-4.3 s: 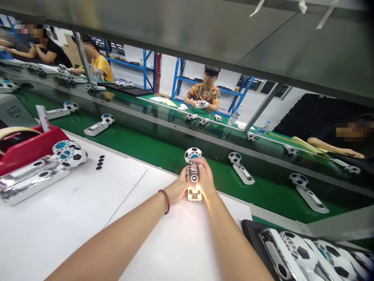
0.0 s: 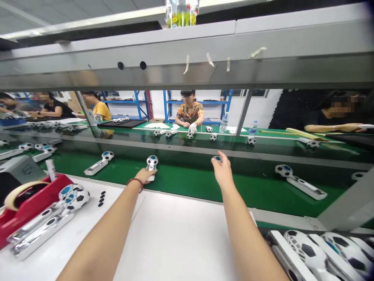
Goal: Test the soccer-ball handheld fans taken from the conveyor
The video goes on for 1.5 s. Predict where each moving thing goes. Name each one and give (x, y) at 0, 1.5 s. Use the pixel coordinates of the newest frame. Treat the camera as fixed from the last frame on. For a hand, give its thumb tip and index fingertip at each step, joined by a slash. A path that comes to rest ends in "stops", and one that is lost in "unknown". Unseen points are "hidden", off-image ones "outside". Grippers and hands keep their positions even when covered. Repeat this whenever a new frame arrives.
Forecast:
white soccer-ball handheld fan: (218, 162) (236, 171)
white soccer-ball handheld fan: (151, 167) (188, 185)
left hand: (157, 171)/(154, 171) (192, 192)/(191, 186)
right hand: (212, 159)/(217, 152) (187, 179)/(182, 177)

